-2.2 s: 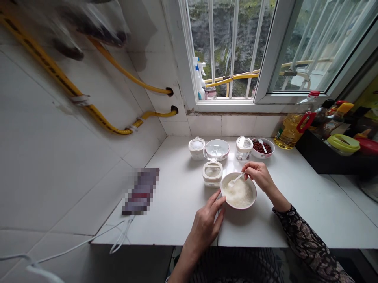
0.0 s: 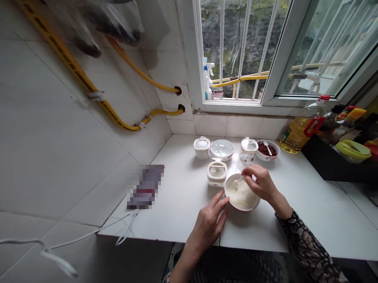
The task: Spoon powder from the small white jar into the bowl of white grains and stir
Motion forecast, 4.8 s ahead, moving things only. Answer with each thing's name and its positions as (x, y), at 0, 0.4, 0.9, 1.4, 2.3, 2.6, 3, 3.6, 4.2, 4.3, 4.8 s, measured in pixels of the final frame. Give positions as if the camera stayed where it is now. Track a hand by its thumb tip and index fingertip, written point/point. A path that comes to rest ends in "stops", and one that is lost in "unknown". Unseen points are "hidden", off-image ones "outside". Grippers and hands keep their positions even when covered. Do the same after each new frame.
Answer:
small white plastic spoon: (239, 180) (239, 182) (241, 181) (242, 181) (242, 177) (232, 169) (227, 169) (238, 182) (241, 180) (241, 180) (228, 167)
right hand: (246, 176)/(242, 179) (248, 174)/(244, 177) (251, 172)/(247, 174) (251, 171)/(248, 174) (253, 169)/(250, 171) (244, 164)/(242, 165) (240, 168)/(234, 171) (245, 176)/(242, 179) (251, 171)/(248, 172) (251, 171)/(248, 172) (241, 165)/(239, 166)

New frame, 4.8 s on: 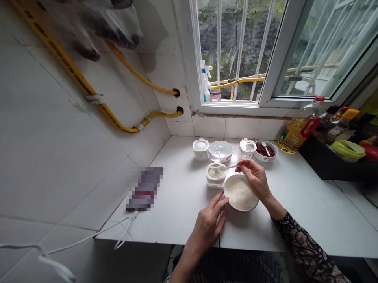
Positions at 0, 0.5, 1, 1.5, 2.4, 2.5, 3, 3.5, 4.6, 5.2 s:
small white plastic spoon: (227, 168) (238, 179) (239, 185) (240, 183) (239, 181) (236, 178) (221, 169) (241, 187) (236, 176) (234, 170)
right hand: (240, 166)/(237, 166) (247, 172)/(242, 175) (248, 175)/(244, 178) (249, 175)/(244, 179) (247, 171)/(245, 174) (245, 169)/(244, 171) (237, 173)/(227, 173) (247, 179)/(244, 185) (246, 167)/(244, 170) (248, 168)/(241, 168)

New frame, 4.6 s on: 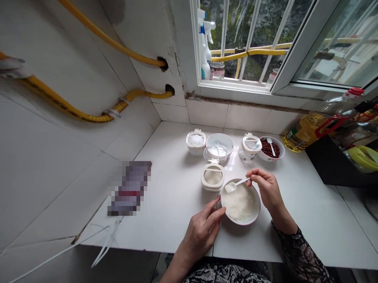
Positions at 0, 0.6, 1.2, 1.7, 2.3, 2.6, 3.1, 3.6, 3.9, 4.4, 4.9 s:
small white plastic spoon: (237, 184) (236, 180) (239, 194) (240, 192) (229, 173) (220, 179) (232, 196) (238, 193) (239, 192) (228, 174) (240, 188)
right hand: (249, 175)/(246, 177) (252, 179)/(245, 179) (249, 184)/(244, 189) (250, 180)/(247, 184) (244, 173)/(239, 172) (238, 183)/(226, 184) (243, 188)/(237, 193) (250, 182)/(246, 186) (251, 181)/(247, 185) (244, 176)/(238, 175) (253, 181)/(248, 187)

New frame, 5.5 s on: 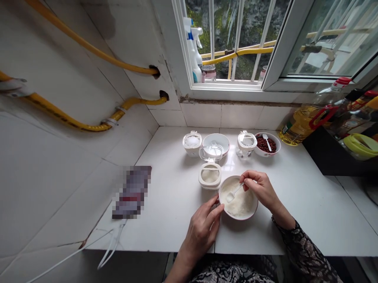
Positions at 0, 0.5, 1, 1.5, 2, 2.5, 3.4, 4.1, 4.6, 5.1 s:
small white plastic spoon: (235, 192) (231, 192) (237, 188) (230, 173) (226, 175) (235, 195) (237, 189) (227, 172) (228, 179) (232, 194)
right hand: (245, 181)/(241, 185) (241, 183)/(235, 188) (247, 177)/(243, 182) (243, 170)/(239, 170) (242, 176)/(234, 177) (242, 185)/(237, 193) (246, 176)/(243, 181) (241, 171)/(237, 171) (243, 176)/(236, 179) (241, 184)/(236, 190)

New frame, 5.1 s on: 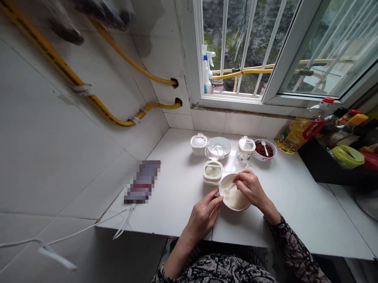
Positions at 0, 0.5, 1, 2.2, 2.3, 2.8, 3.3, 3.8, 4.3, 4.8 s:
small white plastic spoon: (230, 189) (231, 186) (235, 183) (237, 181) (235, 185) (235, 184) (236, 182) (234, 181) (220, 170) (234, 183)
right hand: (239, 181)/(234, 186) (239, 179)/(235, 183) (245, 175)/(242, 177) (246, 174)/(241, 178) (241, 178)/(237, 182) (244, 175)/(241, 178) (244, 173)/(241, 176) (243, 172)/(241, 174) (234, 172)/(226, 173) (241, 177)/(236, 180)

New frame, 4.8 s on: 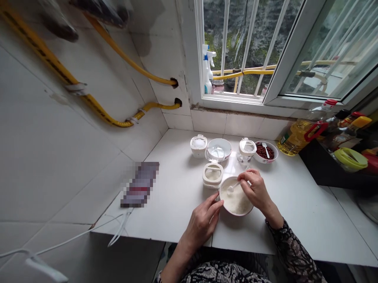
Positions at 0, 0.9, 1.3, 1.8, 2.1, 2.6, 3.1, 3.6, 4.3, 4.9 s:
small white plastic spoon: (234, 186) (232, 189) (234, 187) (235, 182) (227, 170) (235, 183) (235, 192) (237, 188) (227, 172) (237, 183)
right hand: (242, 180)/(237, 184) (240, 181)/(236, 186) (244, 178)/(241, 181) (245, 174)/(242, 176) (239, 170)/(235, 169) (245, 177)/(240, 180) (243, 183)/(239, 188) (246, 180)/(242, 184) (240, 170)/(236, 170) (246, 177)/(241, 181)

